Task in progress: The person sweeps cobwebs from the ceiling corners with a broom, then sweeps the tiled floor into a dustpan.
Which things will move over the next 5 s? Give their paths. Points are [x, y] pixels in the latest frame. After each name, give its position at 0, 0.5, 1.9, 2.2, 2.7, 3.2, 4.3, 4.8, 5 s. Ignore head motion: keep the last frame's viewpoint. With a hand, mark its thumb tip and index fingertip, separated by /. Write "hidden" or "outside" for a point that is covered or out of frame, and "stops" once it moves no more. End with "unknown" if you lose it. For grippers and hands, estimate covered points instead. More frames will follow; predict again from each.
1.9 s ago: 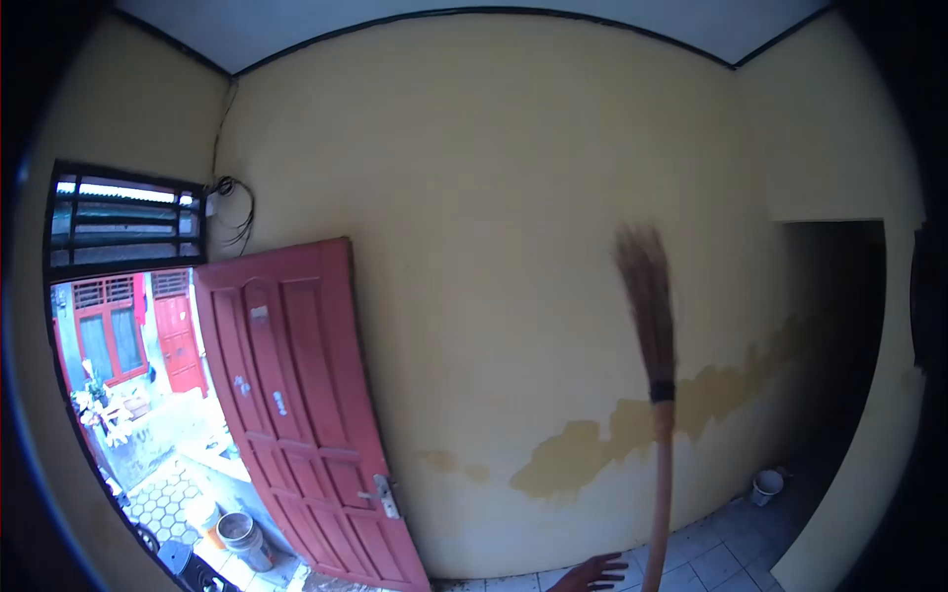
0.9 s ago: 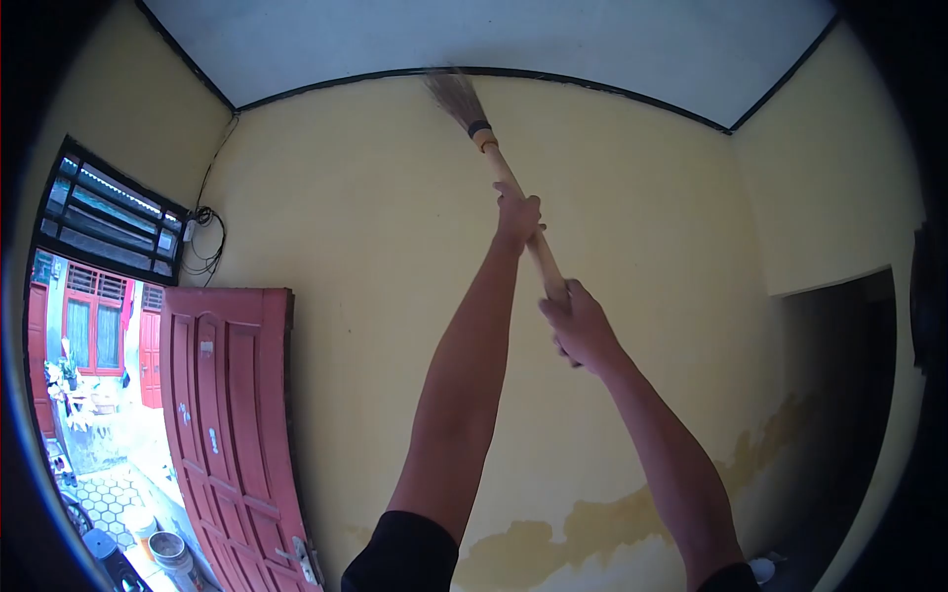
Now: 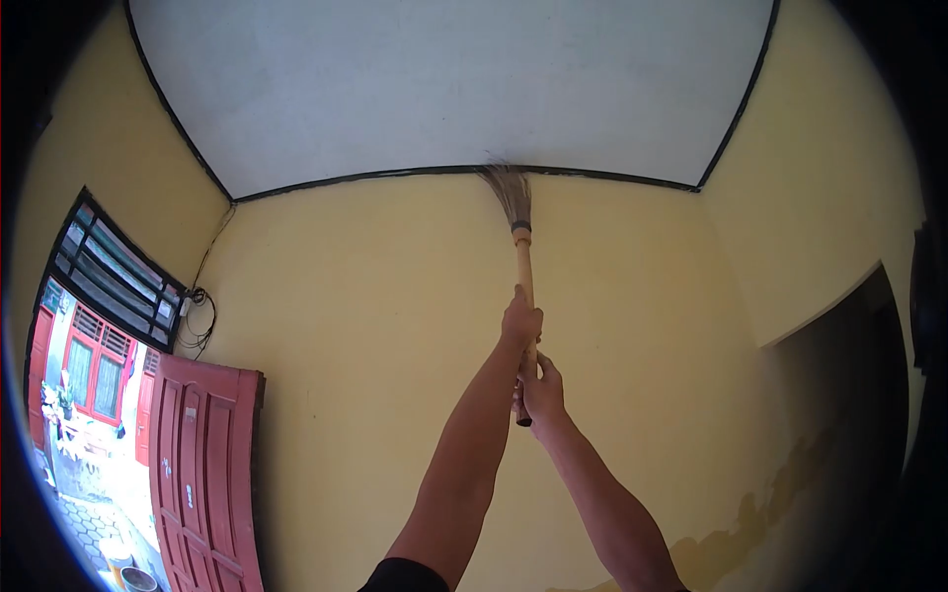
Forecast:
stick broom with wooden handle: [524, 256] [662, 262] [641, 270] [669, 268] [655, 275] [716, 304] outside hidden hidden
left hand: [534, 312]/[515, 284] [657, 322]/[647, 294] [660, 324]/[632, 311] [668, 335]/[667, 350] [671, 335]/[652, 315] [715, 374]/[699, 363] outside unknown
right hand: [522, 356]/[521, 355] [646, 357]/[638, 360] [660, 377]/[657, 372] [657, 345]/[656, 344] [667, 356]/[665, 352] [696, 395]/[697, 391] outside unknown

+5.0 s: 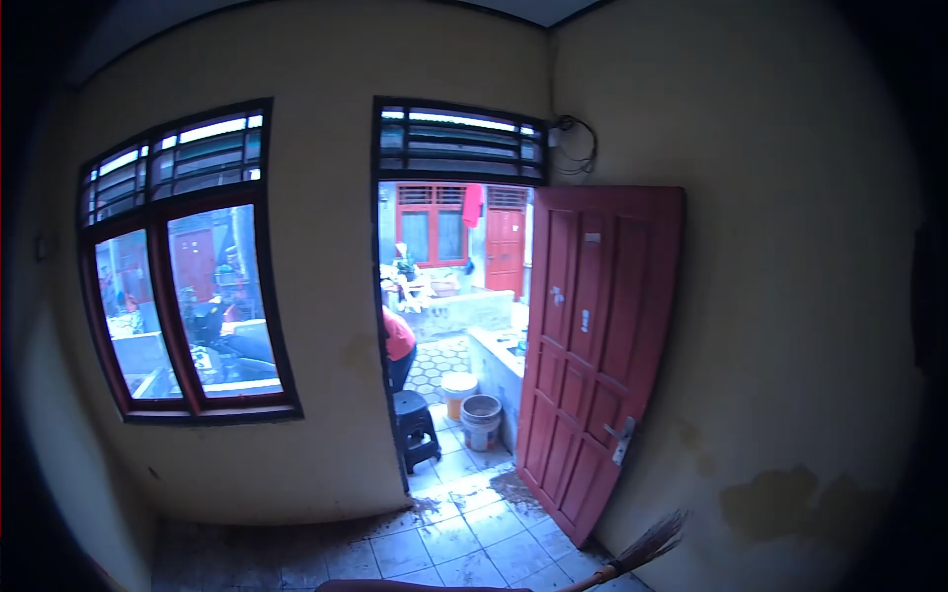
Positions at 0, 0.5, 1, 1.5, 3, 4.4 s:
stick broom with wooden handle: [587, 583] [497, 497] [394, 321] [256, 202] [397, 114] [513, 157]
left hand: outside [472, 545]/[465, 539] [402, 427]/[394, 415] [285, 266]/[266, 250] [425, 138]/[409, 118] [492, 245]/[503, 221]
right hand: [530, 538]/[527, 533] [454, 535]/[451, 525] [367, 505]/[365, 491] [294, 351]/[299, 333] [391, 184]/[405, 168] [517, 226]/[527, 220]

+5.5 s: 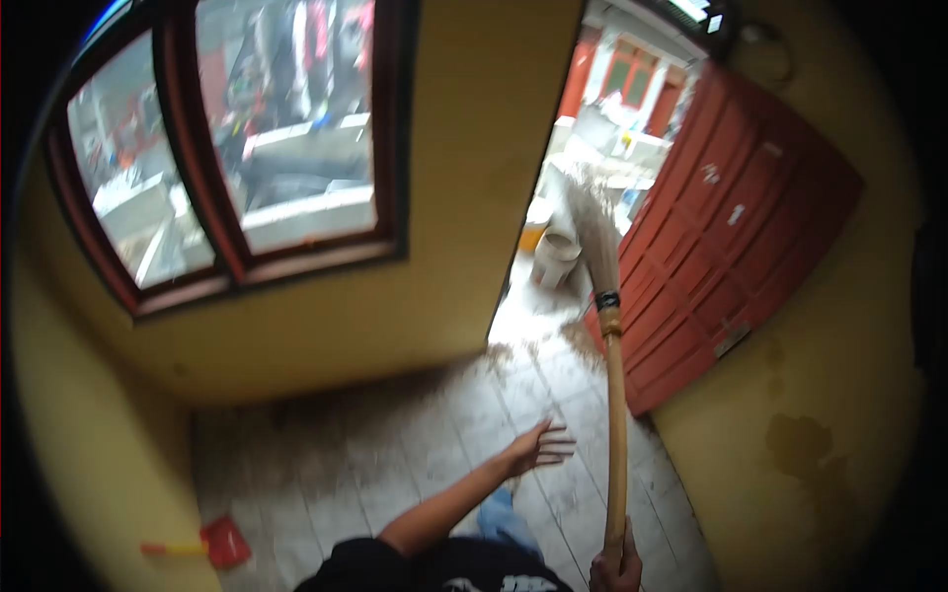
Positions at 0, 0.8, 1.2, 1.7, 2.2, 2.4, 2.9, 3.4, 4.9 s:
stick broom with wooden handle: [615, 352] [413, 472] [397, 470] [360, 421] [470, 427] [382, 428] [492, 452] [374, 450] [257, 467]
left hand: [549, 419]/[565, 427] [417, 451]/[425, 450] [412, 463]/[424, 463] [379, 423]/[389, 417] [477, 433]/[491, 436] [398, 434]/[417, 433] [517, 456]/[519, 463] [404, 439]/[392, 437] [197, 492]/[222, 494]
right hand: [606, 554]/[628, 522] [501, 540]/[500, 518] [506, 547]/[500, 515] [545, 513]/[535, 485] [621, 563]/[621, 541] [574, 561]/[571, 532] [617, 588]/[626, 562] outside/[530, 562] [214, 519]/[224, 519]

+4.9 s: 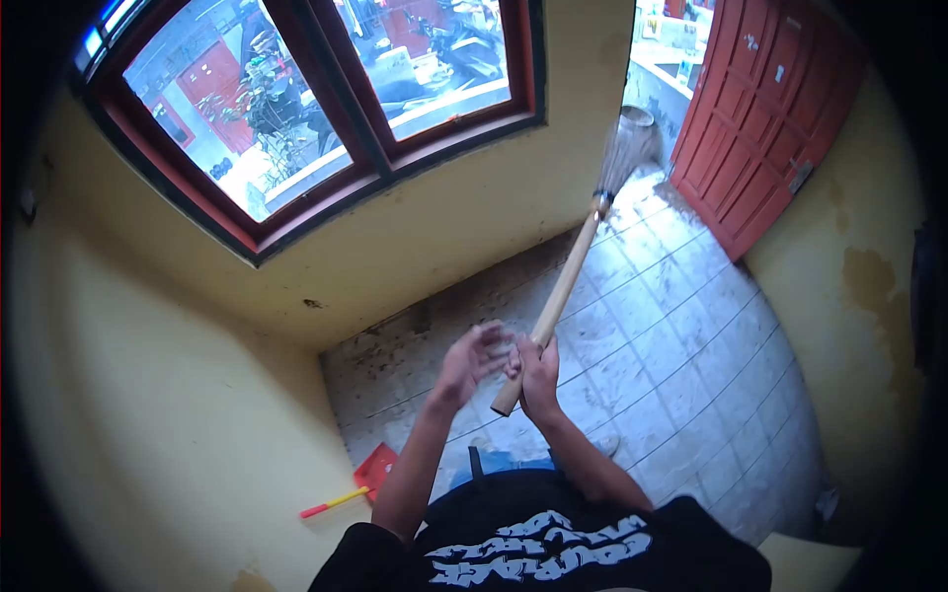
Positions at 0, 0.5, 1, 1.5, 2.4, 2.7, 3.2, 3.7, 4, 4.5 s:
stick broom with wooden handle: [588, 234] [486, 186] [448, 250] [490, 166] [529, 192] [523, 227] [556, 204] [516, 273] [494, 299] [363, 293]
left hand: [483, 327]/[503, 324] [481, 208]/[495, 217] [459, 262]/[461, 258] [480, 189]/[488, 168] [503, 222]/[509, 200] [504, 251]/[509, 231] [532, 216]/[531, 219] [464, 296]/[466, 307] [471, 299]/[475, 315] [370, 293]/[372, 304]
right hand: [524, 336]/[530, 335] [411, 292]/[434, 275] [389, 296]/[396, 298] [404, 224]/[413, 228] [473, 216]/[470, 219] [484, 242]/[480, 243] [523, 221]/[518, 224] [497, 338]/[497, 344] [535, 384]/[546, 370] [461, 263]/[433, 244]

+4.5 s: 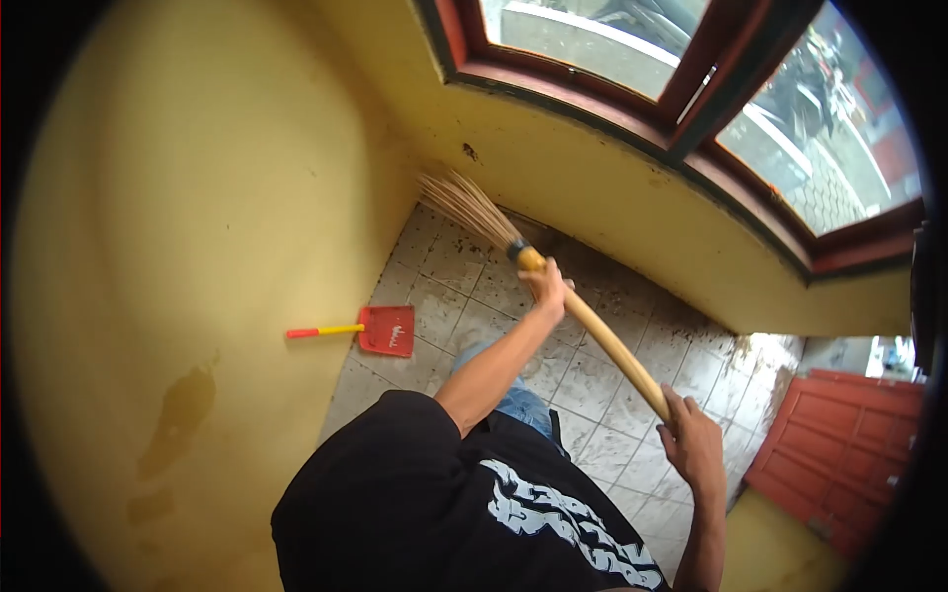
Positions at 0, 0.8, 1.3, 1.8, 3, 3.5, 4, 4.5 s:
stick broom with wooden handle: [551, 281] [543, 306] [542, 147] [595, 186] [699, 285] [664, 232] [540, 130] [573, 172]
left hand: [551, 259]/[540, 267] [562, 261]/[542, 259] [565, 137]/[507, 133] [605, 170]/[564, 174] [709, 253]/[678, 255] [669, 197]/[625, 198] [550, 119]/[512, 133] [585, 167]/[561, 176]
right hand: [664, 433]/[672, 385] [632, 486]/[638, 442] [701, 415]/[713, 355] [765, 351]/[749, 292] [818, 418]/[815, 372] [804, 413]/[806, 362] [727, 249]/[702, 199] [705, 228]/[679, 196]

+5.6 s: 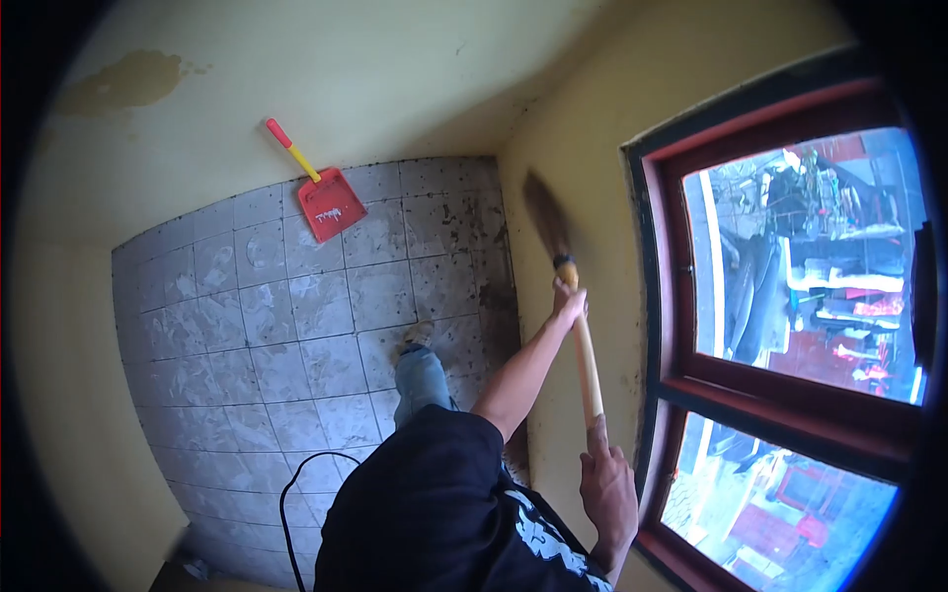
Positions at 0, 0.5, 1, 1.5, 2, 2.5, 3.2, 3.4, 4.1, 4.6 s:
stick broom with wooden handle: [572, 297] [571, 251] [572, 281] [558, 300] [556, 248] [577, 245] [536, 329] [510, 336] [500, 288] [387, 175]
left hand: [583, 295]/[563, 279] [586, 259]/[562, 243] [585, 290]/[573, 283] [573, 298]/[564, 292] [575, 253]/[543, 236] [597, 246]/[573, 228] [555, 331]/[539, 300] [529, 341]/[512, 314] [496, 319]/[499, 271] [380, 210]/[393, 157]
right hand: [592, 462]/[608, 423] [596, 427]/[612, 386] [601, 415]/[612, 375] [585, 399]/[596, 363] [587, 397]/[602, 350] [609, 447]/[631, 400] [515, 513]/[520, 510] [485, 519]/[492, 515] [365, 461]/[383, 457] [269, 330]/[311, 319]

